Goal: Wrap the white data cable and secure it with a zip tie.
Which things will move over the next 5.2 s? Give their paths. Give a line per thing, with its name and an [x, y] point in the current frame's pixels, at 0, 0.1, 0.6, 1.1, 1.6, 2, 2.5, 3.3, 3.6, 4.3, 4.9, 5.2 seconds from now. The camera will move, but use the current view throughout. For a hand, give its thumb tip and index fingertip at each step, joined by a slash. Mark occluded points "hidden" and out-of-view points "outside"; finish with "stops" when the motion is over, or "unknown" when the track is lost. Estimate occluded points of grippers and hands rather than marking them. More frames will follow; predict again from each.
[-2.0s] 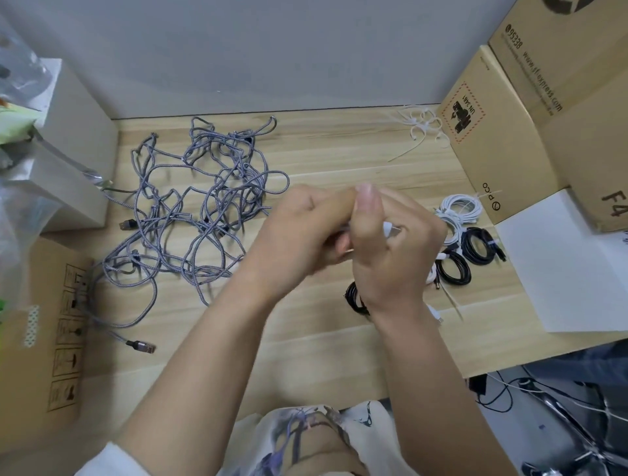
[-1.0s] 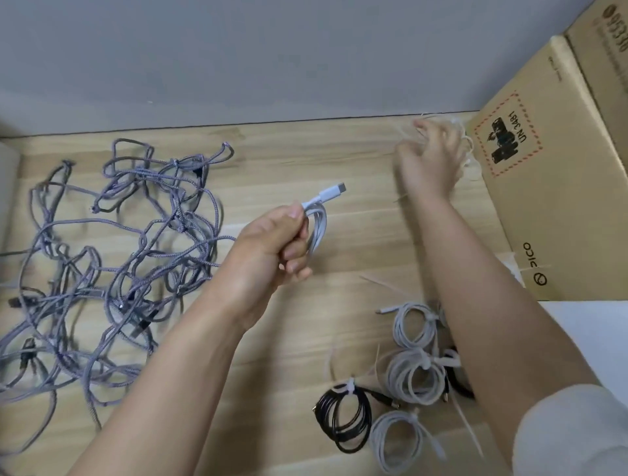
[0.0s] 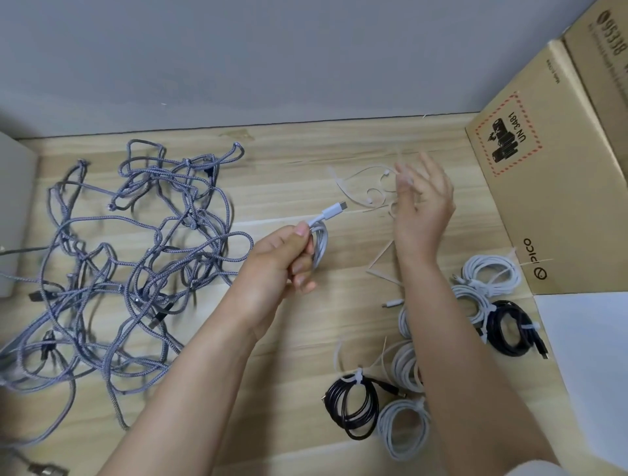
white data cable: [318, 239] [314, 242] [311, 328] [196, 428] outside outside outside outside outside outside outside outside
white zip tie: [404, 172] [431, 166] [369, 362] outside outside outside outside outside outside outside outside outside
left hand: [309, 222]/[311, 250] [305, 227]/[308, 255] [305, 321]/[311, 364] [204, 408]/outside outside outside outside outside outside outside outside outside
right hand: [399, 171]/[396, 158] [414, 163]/[405, 150] [404, 308]/[309, 283] outside outside outside outside outside outside outside outside unknown

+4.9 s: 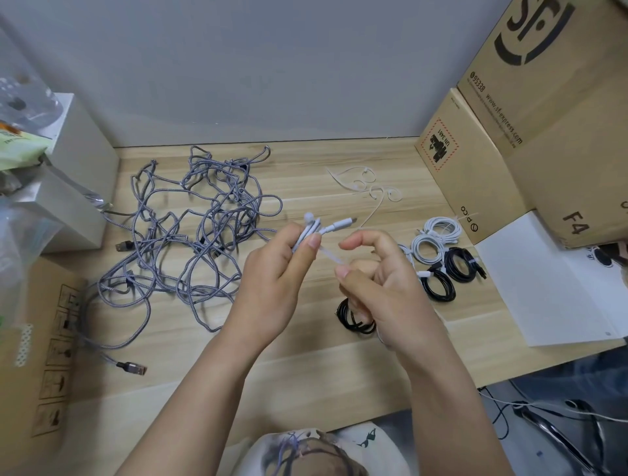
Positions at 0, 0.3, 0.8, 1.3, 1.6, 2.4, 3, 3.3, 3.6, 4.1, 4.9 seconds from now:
white data cable: [310, 235] [314, 240] [315, 239] [325, 250] [324, 251] [331, 253] [338, 269] [354, 280] [358, 277] [354, 271] [348, 260]
white zip tie: [336, 258] [382, 307] [373, 261] [347, 255] [338, 280] [341, 281] [357, 289] [368, 296] [366, 295] [319, 266] [415, 208]
left hand: [318, 233]/[309, 259] [323, 235]/[321, 263] [317, 236]/[320, 269] [332, 248]/[324, 279] [332, 250]/[334, 270] [340, 254]/[341, 266] [349, 274]/[334, 288] [358, 282]/[362, 281] [362, 275]/[352, 289] [342, 298]/[341, 303] [346, 253]/[344, 280]
right hand: [330, 268]/[337, 254] [384, 245]/[325, 284] [373, 248]/[329, 263] [366, 239]/[380, 301] [357, 261]/[373, 308] [350, 257]/[368, 303] [339, 249]/[347, 249] [341, 249]/[341, 257] [357, 246]/[347, 255] [308, 269]/[315, 283] [392, 221]/[368, 245]

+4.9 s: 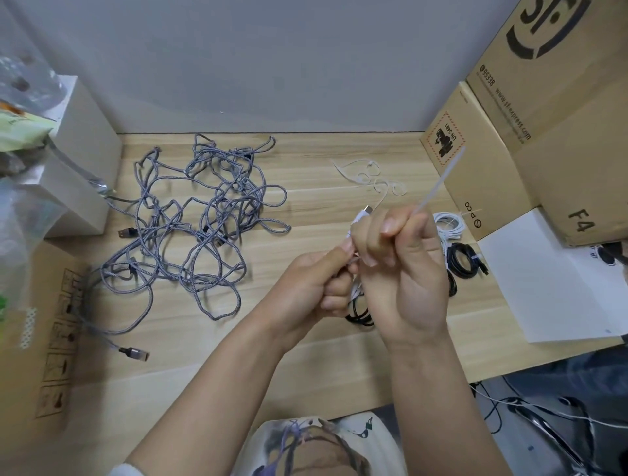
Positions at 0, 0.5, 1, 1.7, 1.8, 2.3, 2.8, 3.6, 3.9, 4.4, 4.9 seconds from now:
white data cable: [355, 250] [353, 263] [362, 248] [362, 241] [357, 242] [357, 253] [354, 253] [337, 248] [333, 253] [323, 277] [324, 273]
white zip tie: [427, 198] [390, 241] [404, 241] [392, 252] [388, 256] [409, 250] [408, 248] [379, 242] [374, 238] [375, 233] [375, 228]
left hand: [353, 243]/[351, 271] [366, 247]/[361, 262] [355, 237]/[372, 257] [362, 257]/[363, 269] [360, 255]/[367, 267] [358, 268]/[359, 276] [357, 269]/[363, 271] [346, 284]/[351, 246] [339, 285]/[348, 253] [342, 289]/[334, 282] [322, 277]/[336, 273]
right hand: [405, 210]/[379, 234] [431, 193]/[412, 195] [442, 204]/[445, 211] [421, 240]/[417, 246] [395, 244]/[408, 250] [391, 251]/[404, 260] [372, 256]/[388, 263] [342, 246]/[354, 250] [330, 245]/[324, 243] [323, 256]/[321, 257] [278, 259]/[275, 252]

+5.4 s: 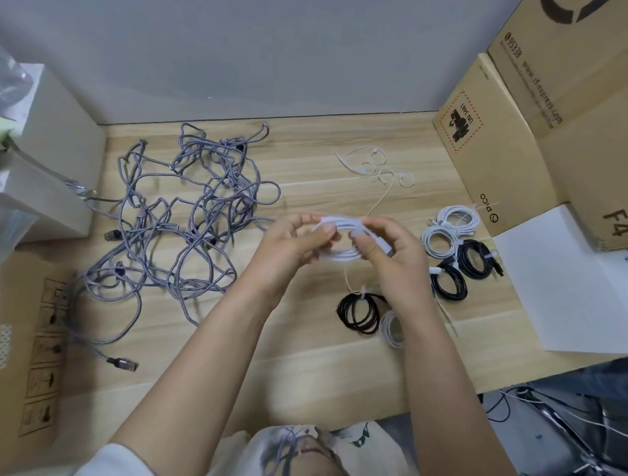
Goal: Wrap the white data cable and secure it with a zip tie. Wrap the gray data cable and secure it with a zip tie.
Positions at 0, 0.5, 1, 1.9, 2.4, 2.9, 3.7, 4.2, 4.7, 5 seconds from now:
white data cable: [342, 238] [360, 254] [354, 256] [351, 260] stops
white zip tie: [345, 226] [358, 241] [328, 258] stops
gray braided data cable: [118, 283] [118, 283] [118, 283] [139, 319] [184, 285] [248, 255] [271, 287] [273, 272] [302, 258] [277, 285]
left hand: [334, 228]/[333, 221] [344, 234]/[352, 249] [336, 252]/[341, 254] [101, 326]/[122, 333] [146, 269]/[153, 293] [224, 253]/[237, 285] [230, 232]/[242, 247] [222, 224]/[248, 250] [147, 237]/[135, 236] [138, 207]/[158, 223]
right hand: [352, 233]/[355, 219] [369, 238]/[370, 237] [364, 234]/[363, 223] [163, 338]/[158, 323] [177, 301]/[190, 318] [252, 261]/[259, 307] [254, 268]/[277, 220] [246, 267]/[270, 279] [326, 233]/[353, 283] [291, 256]/[303, 259]

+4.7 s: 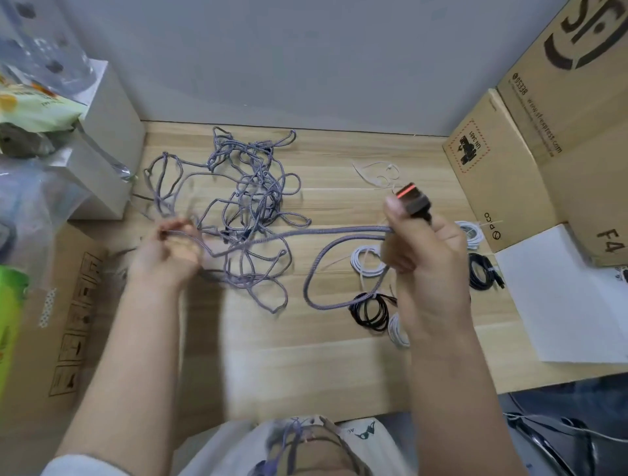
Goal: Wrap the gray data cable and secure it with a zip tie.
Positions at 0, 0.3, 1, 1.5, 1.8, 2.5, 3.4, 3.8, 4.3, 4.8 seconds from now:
gray braided data cable: [329, 250] [303, 273] [333, 280] [322, 300] [325, 305] [332, 271] [321, 285] [340, 279] [371, 267] [348, 274]
tangle of gray braided cables: [240, 196] [240, 196] [240, 196] [240, 196] [240, 196] [250, 194] [242, 183] [242, 183] [256, 197] [245, 191]
left hand: [194, 217]/[182, 216] [198, 187]/[219, 200] [268, 203]/[263, 212] [313, 204]/[348, 207] [313, 202]/[354, 209] [216, 190]/[225, 196] [300, 213]/[311, 225] [272, 194]/[270, 200] [186, 173]/[181, 188] [236, 168]/[263, 155]
right hand: [376, 213]/[398, 254] [336, 236]/[339, 245] [347, 243]/[390, 271] [294, 228]/[300, 243] [289, 235]/[295, 251] [344, 224]/[367, 260] [296, 227]/[313, 255] [320, 221]/[376, 260] [391, 221]/[404, 282] [336, 230]/[336, 213]

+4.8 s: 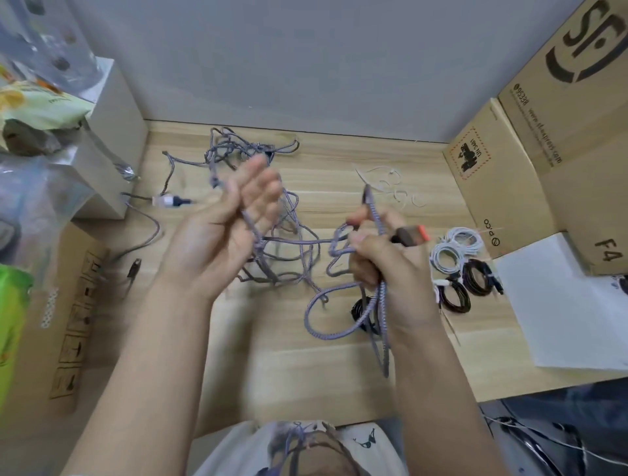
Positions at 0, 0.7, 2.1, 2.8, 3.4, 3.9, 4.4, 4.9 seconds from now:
gray braided data cable: [358, 280] [334, 289] [328, 272] [370, 262] [379, 265] [317, 288] [321, 282] [315, 284]
tangle of gray braided cables: [260, 196] [261, 187] [265, 233] [263, 239] [261, 236] [248, 209] [248, 193] [206, 173]
left hand: [249, 172]/[275, 159] [279, 183]/[280, 193] [311, 197]/[326, 203] [291, 204]/[285, 204] [287, 186]/[278, 162] [324, 191]/[336, 169] [255, 175]/[264, 174] [238, 165]/[243, 163]
right hand: [349, 237]/[350, 219] [320, 237]/[347, 280] [319, 241]/[310, 240] [379, 262]/[381, 262] [393, 260]/[395, 262] [304, 266]/[311, 269] [328, 274]/[336, 272] [312, 274]/[305, 278]

